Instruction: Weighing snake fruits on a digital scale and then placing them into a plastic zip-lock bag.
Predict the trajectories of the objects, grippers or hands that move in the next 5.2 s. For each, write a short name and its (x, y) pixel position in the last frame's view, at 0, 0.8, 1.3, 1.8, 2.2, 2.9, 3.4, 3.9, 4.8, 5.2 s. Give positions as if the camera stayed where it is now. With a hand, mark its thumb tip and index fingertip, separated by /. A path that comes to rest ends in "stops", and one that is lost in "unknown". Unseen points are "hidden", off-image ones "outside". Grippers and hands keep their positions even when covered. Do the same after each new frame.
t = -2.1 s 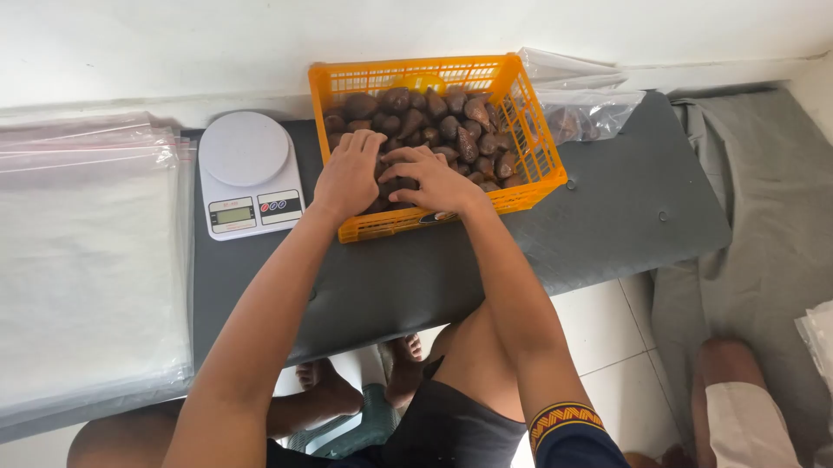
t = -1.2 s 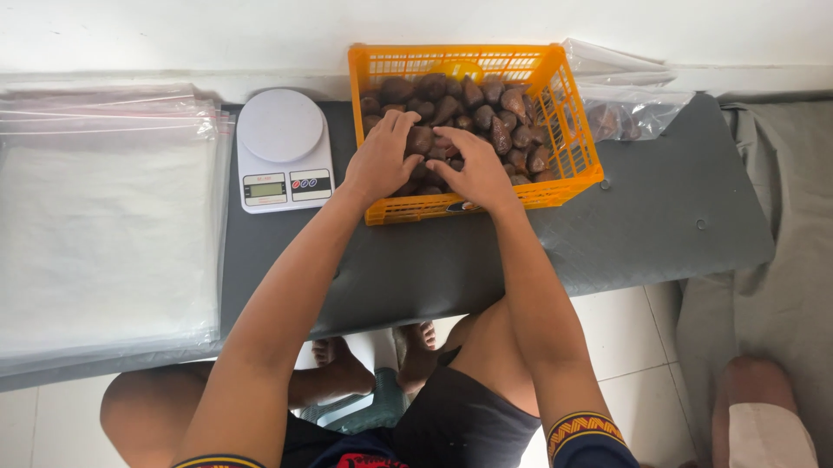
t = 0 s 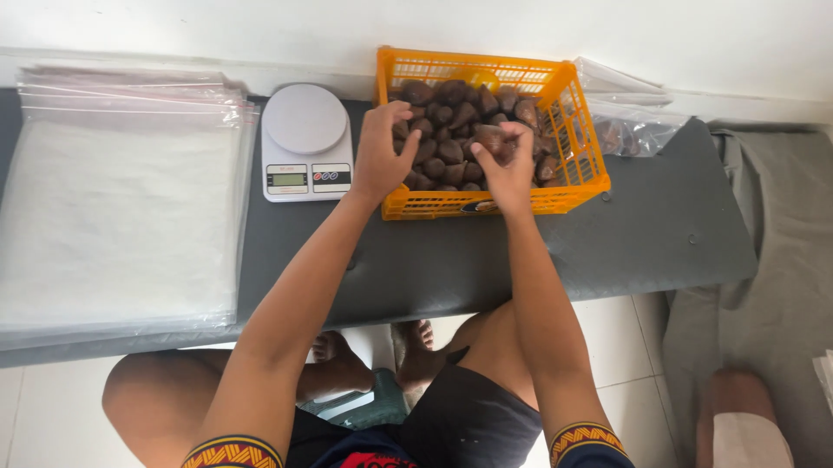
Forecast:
brown snake fruit: (488, 138) (368, 90) (331, 104) (322, 110) (321, 110) (321, 110) (321, 110) (321, 110) (320, 109) (316, 105)
brown snake fruit: hidden hidden hidden hidden hidden (493, 151) (446, 87) (317, 140) (318, 132) (326, 121)
left hand: (411, 135)/(406, 112) (292, 229)/(290, 212) (293, 237)/(291, 225) (290, 246)/(280, 222) (287, 241)/(277, 223) (292, 245)/(282, 227) (292, 240)/(282, 222) (295, 239)/(285, 217) stops
right hand: (476, 145)/(501, 126) (369, 110)/(363, 66) (333, 119)/(328, 90) (335, 117)/(317, 89) (334, 88)/(323, 65) (483, 162)/(487, 145) (459, 91)/(455, 66) (314, 147)/(309, 128) (316, 143)/(317, 95) (342, 130)/(310, 98)

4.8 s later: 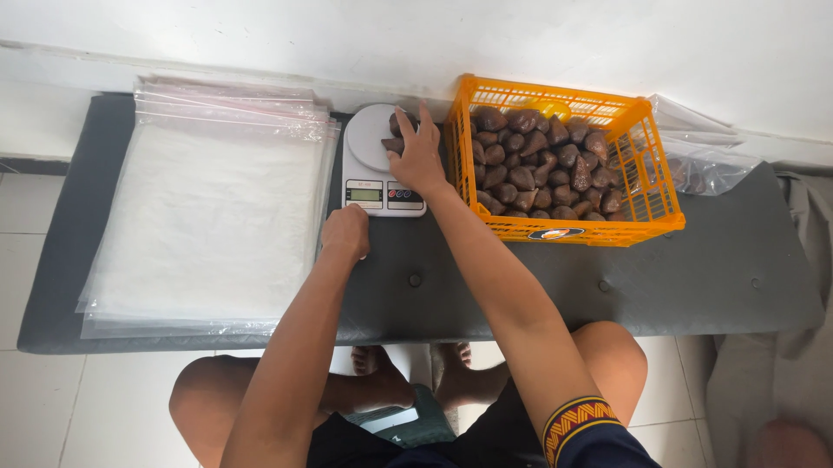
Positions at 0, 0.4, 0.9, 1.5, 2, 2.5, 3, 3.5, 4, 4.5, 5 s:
brown snake fruit: (398, 124) (393, 119) (387, 113) stops
brown snake fruit: (393, 146) (400, 135) (397, 126) (408, 125) stops
brown snake fruit: hidden hidden hidden hidden hidden (534, 170) (545, 155) (451, 185) (367, 133) (361, 133) (369, 120)
left hand: (353, 242)/(351, 227) (357, 240)/(354, 227) (357, 239)/(353, 228) (357, 247)/(349, 227) (357, 252)/(346, 229) (362, 248)/(345, 229) (425, 209)/(422, 192) (452, 216)/(433, 175) (371, 153)/(353, 122) (347, 141)/(355, 117) (354, 132)/(344, 110)
right hand: (390, 155)/(397, 111) (415, 144)/(387, 113) (412, 131)/(378, 104) (522, 142)/(519, 120) (535, 187)/(523, 167) (531, 187)/(527, 158) (543, 155)/(557, 137) (452, 206)/(450, 190) (518, 181)/(521, 164) stops

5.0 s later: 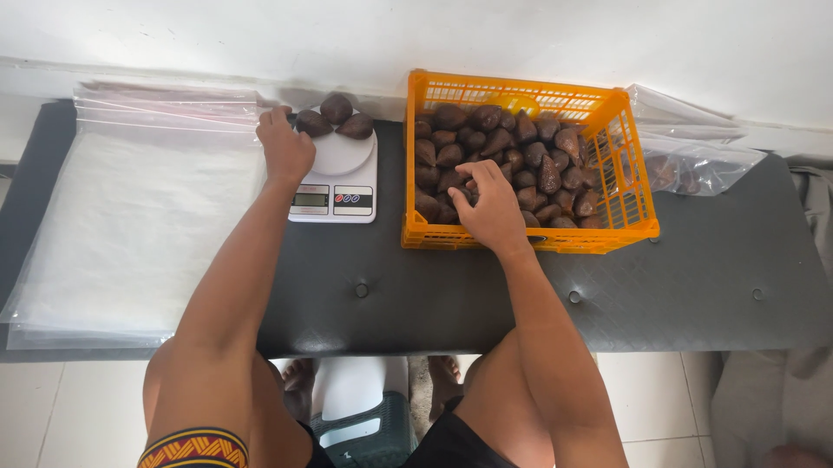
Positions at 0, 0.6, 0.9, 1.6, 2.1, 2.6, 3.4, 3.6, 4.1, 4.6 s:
brown snake fruit: hidden hidden (442, 168) (414, 178) (352, 200) (301, 154) (305, 150) (303, 149) (295, 156) (295, 156)
left hand: (299, 136)/(288, 113) (328, 205)/(327, 185) (334, 210)/(334, 191) (359, 216)/(354, 190) (369, 211)/(361, 182) (309, 168)/(300, 143) (313, 165)/(307, 141) (318, 164)/(310, 138) (317, 188)/(310, 164) (310, 189)/(305, 168)
right hand: (454, 191)/(458, 172) (450, 171)/(444, 138) (444, 184)/(450, 162) (421, 167)/(429, 159) (373, 192)/(369, 175) (438, 170)/(435, 160) (424, 182)/(417, 174) (435, 171)/(430, 165) (476, 197)/(482, 182) (469, 208)/(473, 195)

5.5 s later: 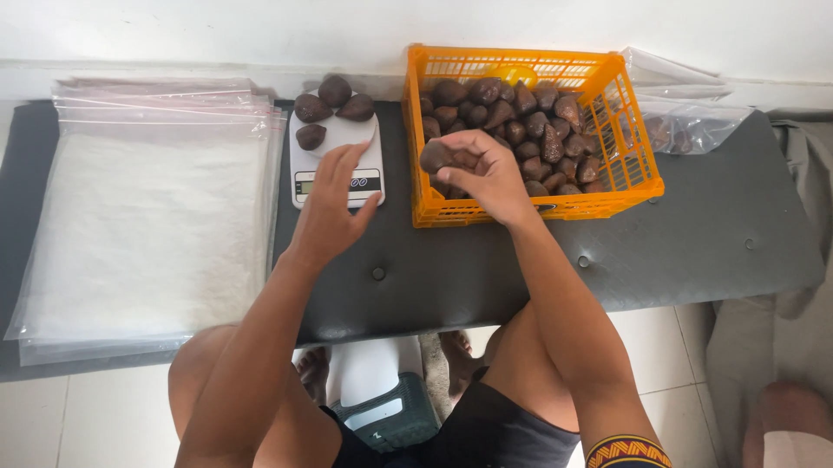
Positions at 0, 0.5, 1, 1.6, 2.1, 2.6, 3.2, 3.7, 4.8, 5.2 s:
brown snake fruit: (436, 157) (390, 177) (342, 139) (344, 138) stops
clear zip-lock bag: (150, 214) (150, 214) (150, 214) (150, 214) (150, 214) (150, 214) (153, 221) (165, 229) (324, 242) (298, 242)
left hand: (377, 190)/(369, 141) (391, 197)/(377, 170) (353, 150)/(333, 136) (346, 150)/(339, 130) (342, 156)/(344, 150) (301, 157)/(317, 122) (257, 205)/(246, 203) (210, 197)/(212, 183) (289, 221)/(310, 209) (231, 198)/(238, 191)
right hand: (439, 173)/(444, 137) (409, 186)/(402, 157) (420, 167)/(417, 149) (416, 170)/(413, 150) (415, 172)/(412, 151) (418, 162)/(419, 178) (420, 185)/(419, 156) (423, 179)/(420, 162) (414, 192)/(435, 191) (441, 179)/(430, 176)

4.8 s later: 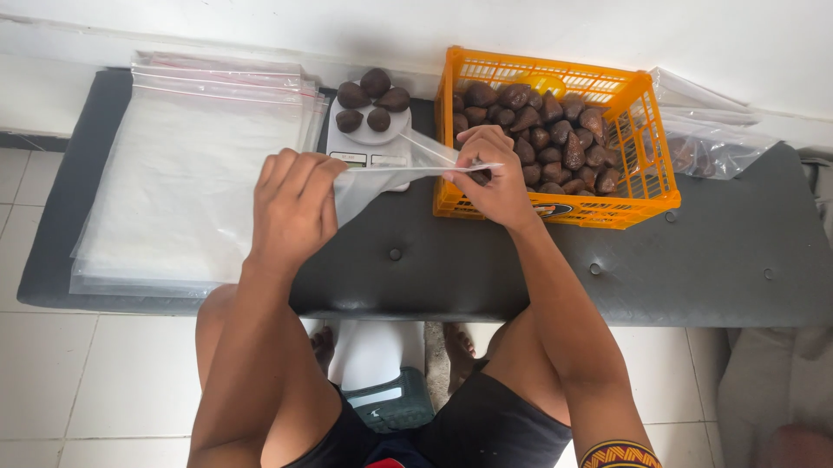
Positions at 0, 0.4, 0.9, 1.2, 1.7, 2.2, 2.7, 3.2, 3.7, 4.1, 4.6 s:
clear zip-lock bag: (358, 189) (336, 184) (279, 154) (248, 49) (259, 75) (357, 97) (381, 108) (374, 111) (364, 117) (367, 119) (331, 128)
left hand: (327, 175)/(346, 168) (279, 152)/(286, 146) (190, 138)/(178, 114) (218, 144)/(181, 114) (222, 143)/(210, 123) (366, 181)/(360, 173) (379, 188)/(375, 189) (342, 177)/(353, 174) (342, 176)/(340, 179) (297, 179)/(319, 176) (241, 186)/(226, 174)
right hand: (440, 171)/(459, 172) (467, 156)/(457, 152) (392, 103)/(379, 103) outside (346, 126)/(332, 129) (388, 158)/(387, 160) (396, 179)/(400, 179) (461, 161)/(460, 140) (430, 175)/(428, 174) (453, 166)/(458, 166) (443, 157)/(437, 152)

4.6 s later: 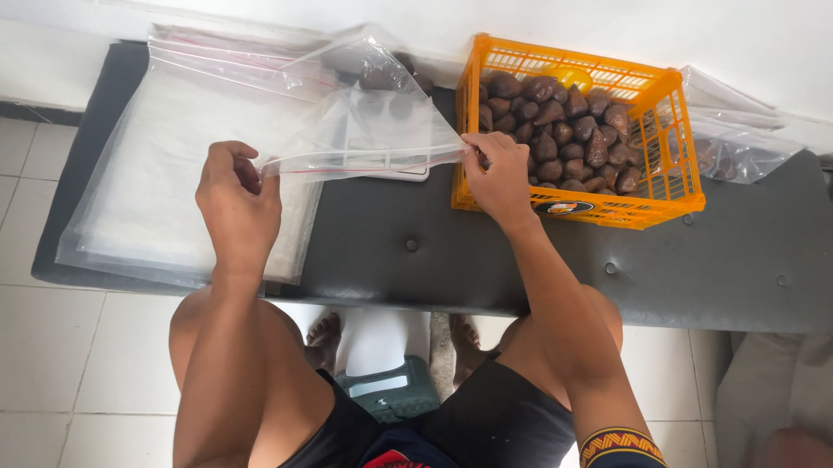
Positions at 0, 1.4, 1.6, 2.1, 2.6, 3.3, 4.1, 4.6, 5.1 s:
clear zip-lock bag: (364, 114) (385, 117) (371, 120) (376, 131) (380, 130) (378, 139) (381, 131) (378, 119) (381, 123)
left hand: (264, 170)/(251, 158) (288, 173)/(281, 164) (278, 168)/(274, 160) (283, 167)/(290, 176) (264, 166)/(273, 172) (269, 178)/(271, 167) (286, 185)/(278, 168) (263, 170)/(259, 164) (258, 174)/(261, 185)
right hand: (468, 149)/(462, 144) (483, 143)/(482, 137) (471, 143)/(468, 144) (468, 147)/(472, 171) (488, 163)/(486, 165) (489, 169)/(478, 147) (480, 179)/(472, 154) (492, 153)/(484, 148) (489, 156)/(486, 153)

